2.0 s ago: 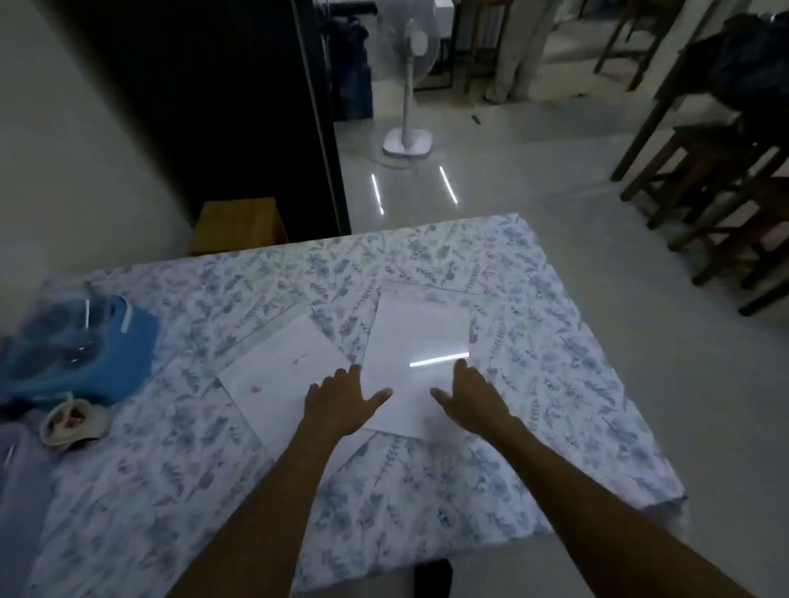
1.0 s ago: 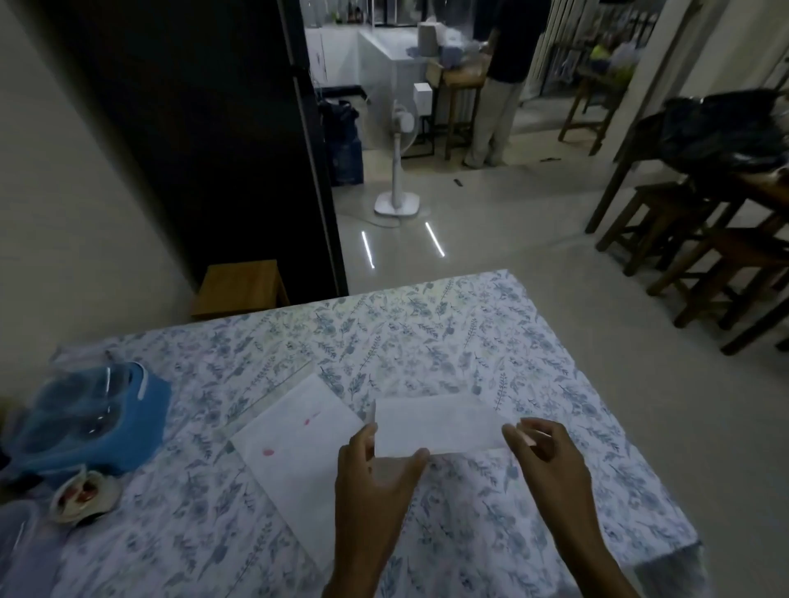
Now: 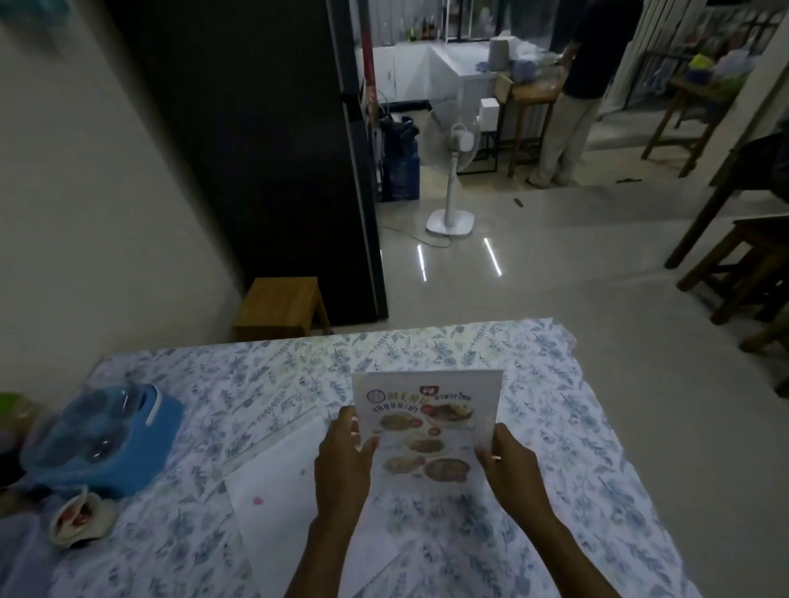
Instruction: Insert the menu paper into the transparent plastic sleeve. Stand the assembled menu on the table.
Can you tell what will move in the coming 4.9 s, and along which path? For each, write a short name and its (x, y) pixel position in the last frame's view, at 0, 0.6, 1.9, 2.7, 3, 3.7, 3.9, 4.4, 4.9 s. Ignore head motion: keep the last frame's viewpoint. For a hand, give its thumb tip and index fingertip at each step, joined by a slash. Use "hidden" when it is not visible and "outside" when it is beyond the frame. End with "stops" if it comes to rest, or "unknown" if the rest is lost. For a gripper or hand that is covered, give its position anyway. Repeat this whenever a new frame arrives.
Thai menu in clear stand: (425, 432) (427, 404) (422, 395) stops
Chinese food menu in clear stand: (300, 512) (300, 512) (300, 522) (239, 552) (205, 573) (250, 471) (257, 461) stops
left hand: (380, 436)/(367, 414) (388, 450)/(374, 428) (271, 578)/(251, 559) (164, 580)/(155, 561) (107, 594)/(112, 557) (171, 447)/(169, 443) (185, 445)/(183, 438) (189, 448)/(186, 443) (170, 465)/(158, 437)
right hand: (479, 447)/(479, 440) (470, 441)/(472, 425) (357, 558)/(381, 520) outside/(308, 574) (256, 584)/(282, 563) (311, 434)/(315, 432) (315, 432)/(320, 433) (319, 443)/(324, 448) (325, 467)/(338, 447)

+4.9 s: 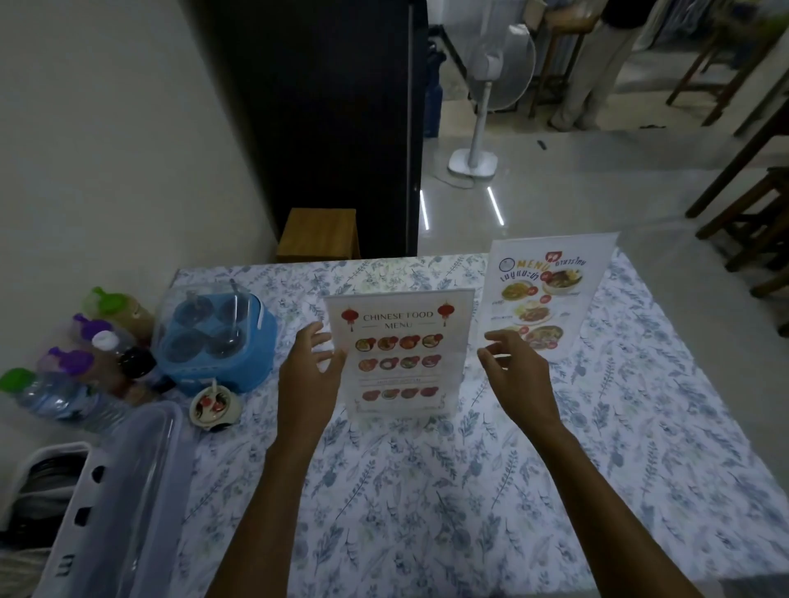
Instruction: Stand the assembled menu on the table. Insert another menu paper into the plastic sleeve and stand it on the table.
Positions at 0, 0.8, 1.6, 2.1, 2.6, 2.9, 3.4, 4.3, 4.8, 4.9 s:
Thai menu in clear stand: (541, 300) (541, 300) (543, 297) (594, 274) (630, 219) (615, 207) (612, 205) (605, 203) stops
left hand: (343, 345)/(323, 323) (572, 347)/(537, 308) (518, 306)/(484, 285) (562, 273)/(552, 268) (602, 217)/(586, 217) (588, 203)/(576, 200) (585, 198)/(573, 199) (578, 201)/(569, 194) (583, 210)/(564, 191) (588, 211)/(569, 192)
right hand: (482, 350)/(488, 336) (619, 358)/(627, 344) (599, 298)/(600, 287) (659, 272)/(652, 271) (692, 214)/(688, 215) (669, 199)/(666, 200) (658, 200)/(658, 201) (646, 206)/(649, 197) (669, 217)/(681, 200) (673, 220)/(683, 203)

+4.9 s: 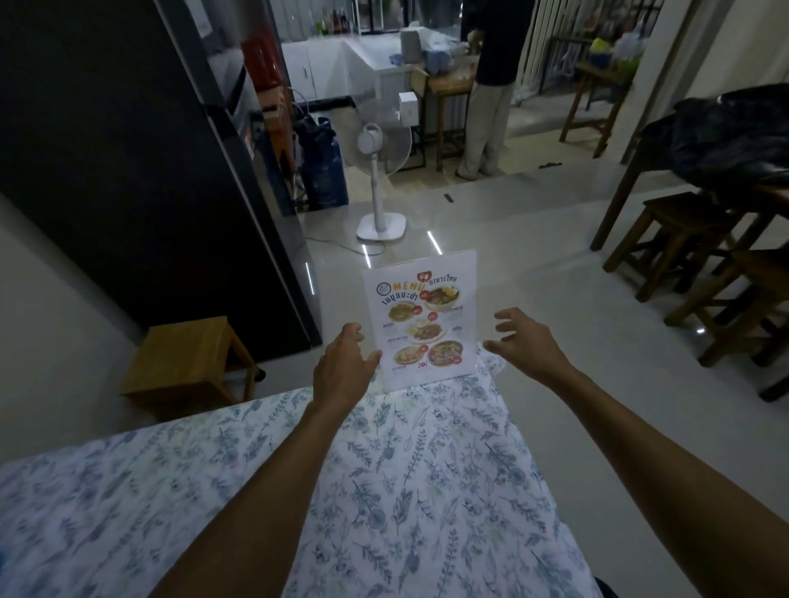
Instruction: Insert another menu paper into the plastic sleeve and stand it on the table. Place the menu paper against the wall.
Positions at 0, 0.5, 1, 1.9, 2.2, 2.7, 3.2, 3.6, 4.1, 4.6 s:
left hand: (380, 350)/(358, 327) (328, 513)/(305, 471) outside outside outside outside outside outside outside outside
right hand: (483, 346)/(497, 317) (382, 508)/(397, 460) outside outside outside (48, 556)/(73, 541) outside outside outside outside

